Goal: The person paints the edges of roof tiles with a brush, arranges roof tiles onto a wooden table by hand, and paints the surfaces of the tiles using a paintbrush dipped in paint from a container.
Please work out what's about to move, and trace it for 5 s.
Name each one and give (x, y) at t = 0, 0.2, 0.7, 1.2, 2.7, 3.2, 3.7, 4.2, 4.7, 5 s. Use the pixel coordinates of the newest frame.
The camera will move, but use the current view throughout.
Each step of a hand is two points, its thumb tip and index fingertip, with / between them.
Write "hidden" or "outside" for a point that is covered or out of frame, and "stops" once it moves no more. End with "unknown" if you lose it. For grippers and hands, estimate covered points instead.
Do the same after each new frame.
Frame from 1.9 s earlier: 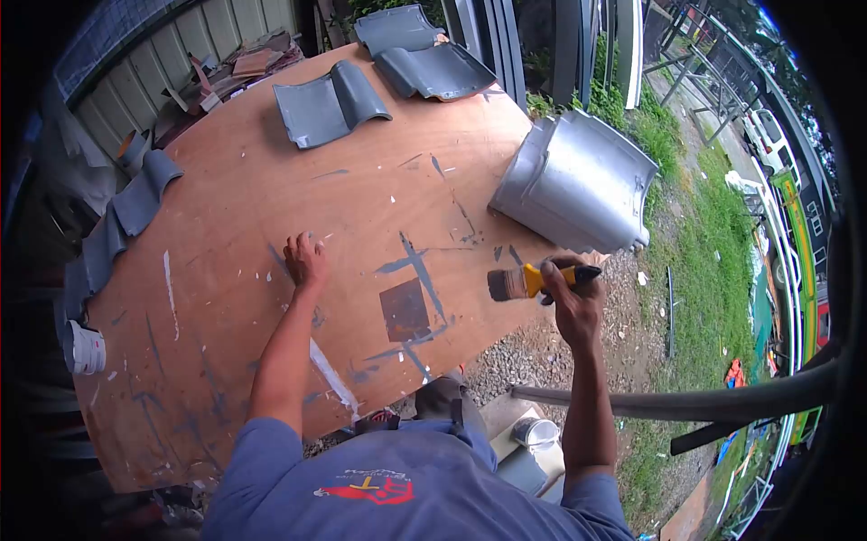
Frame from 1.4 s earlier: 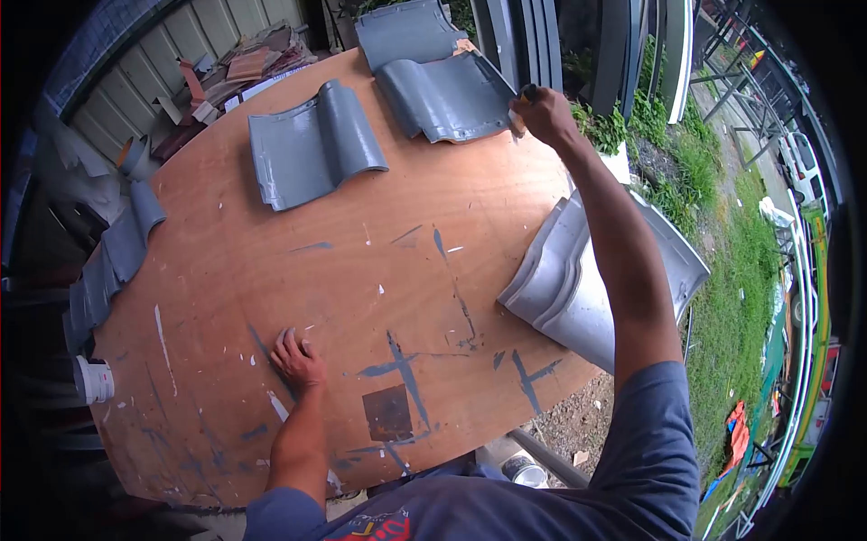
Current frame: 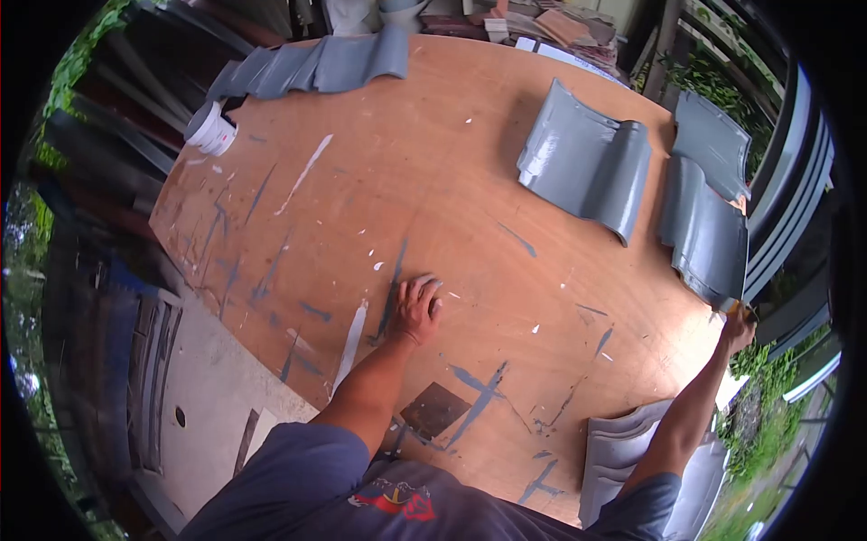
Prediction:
yellow-handled paintbrush: (734, 310) (701, 289) (714, 306) (701, 297) hidden outside outside hidden (549, 519) (529, 456)
pale grey curved roof tile: (684, 480) (684, 480) (684, 480) (684, 480) (684, 480) (651, 492) (655, 493) (633, 523) (498, 362) (473, 339)
left hand: (436, 302)/(434, 282) (437, 303)/(436, 284) (442, 304)/(442, 285) (443, 303)/(442, 285) (448, 319)/(445, 302) (593, 510)/(591, 478) (611, 507)/(598, 473) (574, 494)/(576, 470) (450, 263)/(462, 272) (440, 236)/(440, 234)
right hand: (743, 301)/(741, 314) (712, 285)/(709, 288) (724, 306)/(718, 306) (713, 295)/(709, 297) unknown

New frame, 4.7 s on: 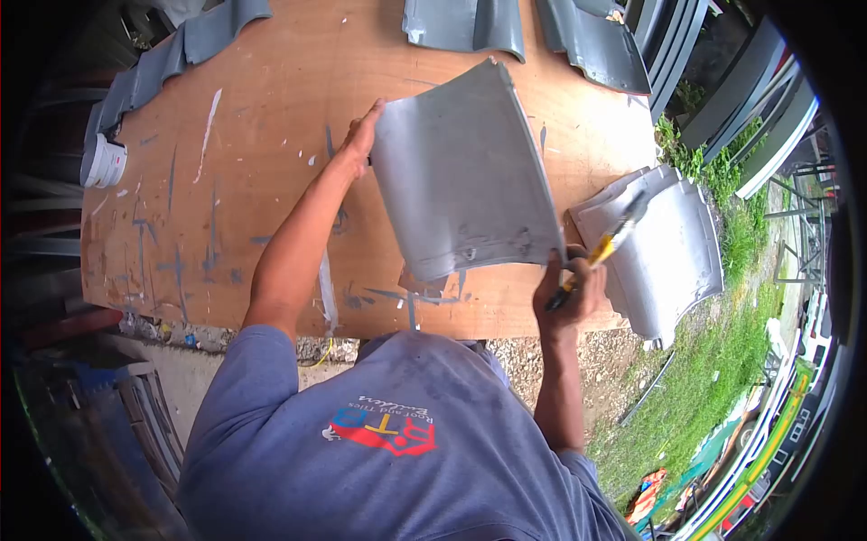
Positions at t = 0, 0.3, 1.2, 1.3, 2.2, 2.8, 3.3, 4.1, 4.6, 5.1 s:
yellow-handled paintbrush: (604, 249) (546, 232) (559, 172) (557, 236) (530, 131) (589, 378) (619, 140) (611, 77) stops
pale grey curved roof tile: (463, 173) (429, 172) (435, 190) (438, 192) (442, 195) (444, 213) (441, 219) stops
left hand: (381, 101)/(392, 116) (363, 86)/(359, 98) (375, 150)/(359, 132) (393, 130)/(380, 109) (384, 208)/(370, 210) (385, 240)/(369, 249) (338, 167)/(327, 159) (339, 169)/(325, 164) stops
right hand: (559, 254)/(568, 260) (504, 236)/(518, 234) (525, 185)/(538, 177) (525, 237)/(539, 233) (507, 155)/(521, 139) (600, 371)/(604, 363) (617, 191)/(622, 148) (610, 84)/(617, 71) (545, 190)/(562, 177) (478, 413)/(491, 407)

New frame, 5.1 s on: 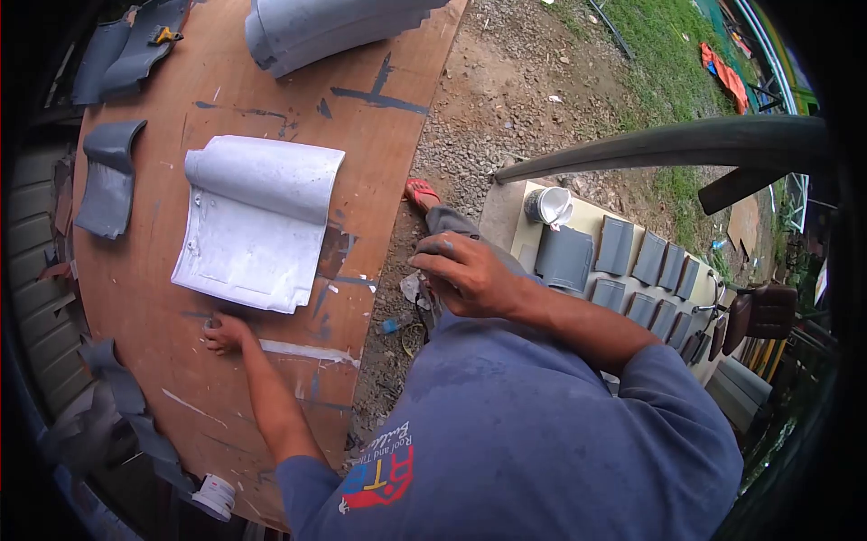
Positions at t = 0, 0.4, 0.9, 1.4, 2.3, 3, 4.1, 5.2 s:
small grey sandpaper piece: (211, 325) (272, 389) (356, 460) (370, 444) (319, 408) stops
left hand: (213, 314)/(207, 326) (281, 376)/(265, 379) (355, 452)/(351, 461) (369, 435)/(361, 447) (323, 400)/(307, 404) stops
right hand: (435, 274)/(419, 262) (666, 207)/(671, 204) (658, 125)/(668, 131) (658, 116)/(687, 141) (659, 121)/(689, 148) (658, 123)/(689, 149) (654, 117)/(688, 140) (641, 135)/(683, 137)

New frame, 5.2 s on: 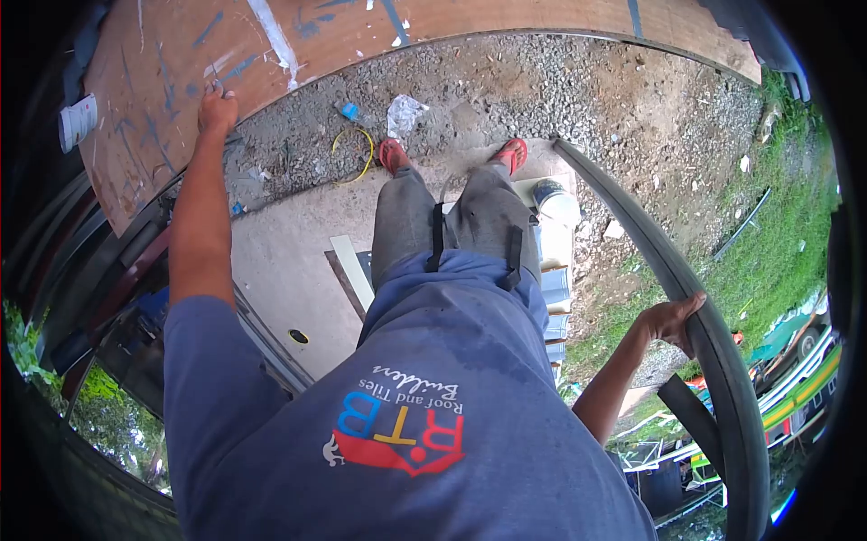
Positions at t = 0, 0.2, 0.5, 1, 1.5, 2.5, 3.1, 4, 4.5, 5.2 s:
pale grey curved roof tile: hidden hidden hidden hidden hidden hidden hidden outside (220, 22) outside
left hand: (230, 91)/(216, 80) (230, 92)/(215, 81) (230, 94)/(216, 82) (231, 95)/(216, 81) (222, 63)/(221, 65) unknown
right hand: (702, 291)/(710, 339) (692, 285)/(709, 328) (696, 290)/(711, 337) (697, 288)/(694, 335) (801, 159)/(780, 135) unknown

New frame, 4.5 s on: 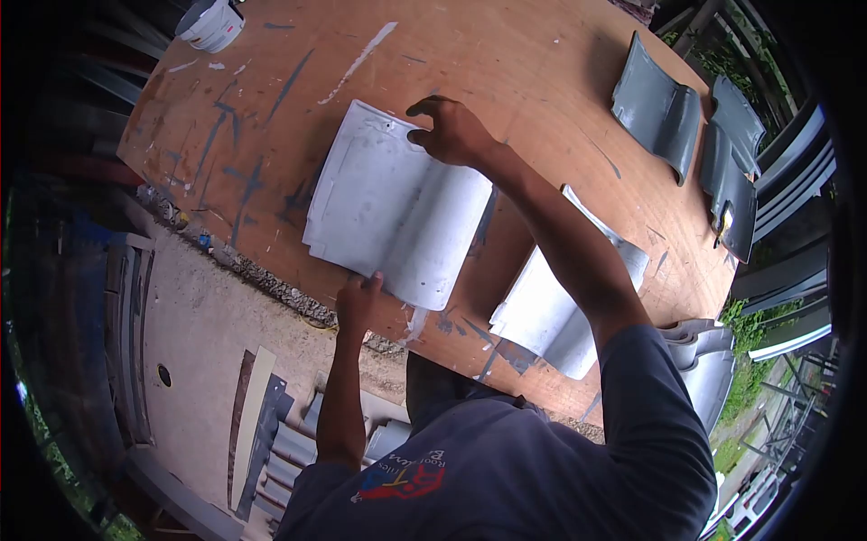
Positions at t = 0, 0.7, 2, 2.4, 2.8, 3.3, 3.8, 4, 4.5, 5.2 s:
pale grey curved roof tile: (707, 379) (707, 379) hidden (577, 483) (261, 457) (152, 325) (161, 189) (181, 165) (231, 174) (232, 160)
left hand: (378, 272)/(372, 292) (606, 350)/(612, 327) unknown
right hand: (417, 133)/(415, 112) (713, 419)/(722, 417) unknown

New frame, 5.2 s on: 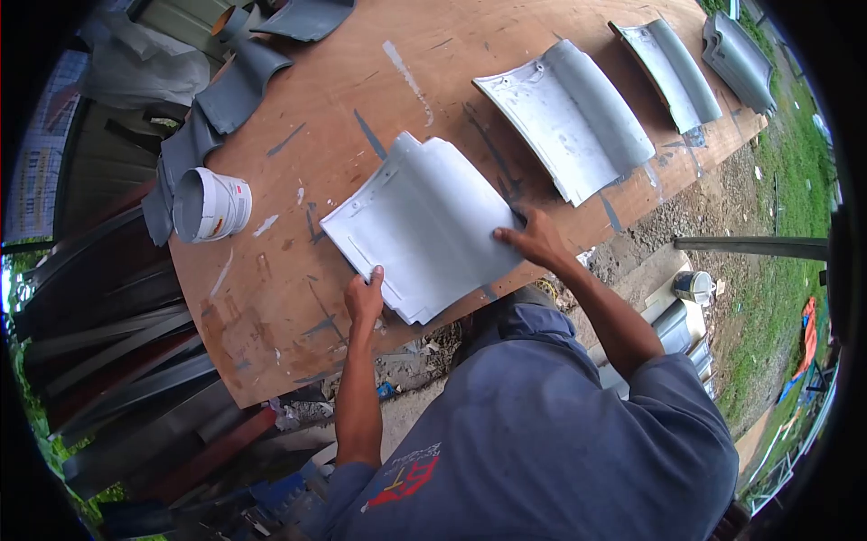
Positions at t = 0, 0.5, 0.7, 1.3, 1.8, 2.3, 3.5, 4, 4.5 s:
pale grey curved roof tile: (423, 227) (403, 200) (401, 201) (410, 198) (416, 198) (414, 184) stops
small grey sandpaper piece: hidden hidden hidden hidden (348, 198) (617, 168) (734, 34) (715, 26) (723, 34)
left hand: (379, 266)/(370, 280) (364, 230)/(356, 243) (365, 232)/(356, 245) (362, 233)/(350, 246) (366, 187)/(333, 182) (626, 175)/(619, 164) (740, 41)/(736, 41) (723, 31)/(714, 28) (728, 34)/(721, 38)
right hand: (495, 236)/(511, 216) (489, 219)/(492, 173) (489, 217)/(490, 171) (507, 231)/(514, 190) (614, 374)/(617, 379) (565, 397)/(564, 398) (750, 225)/(745, 227) (799, 120)/(795, 119) (772, 64)/(773, 62)

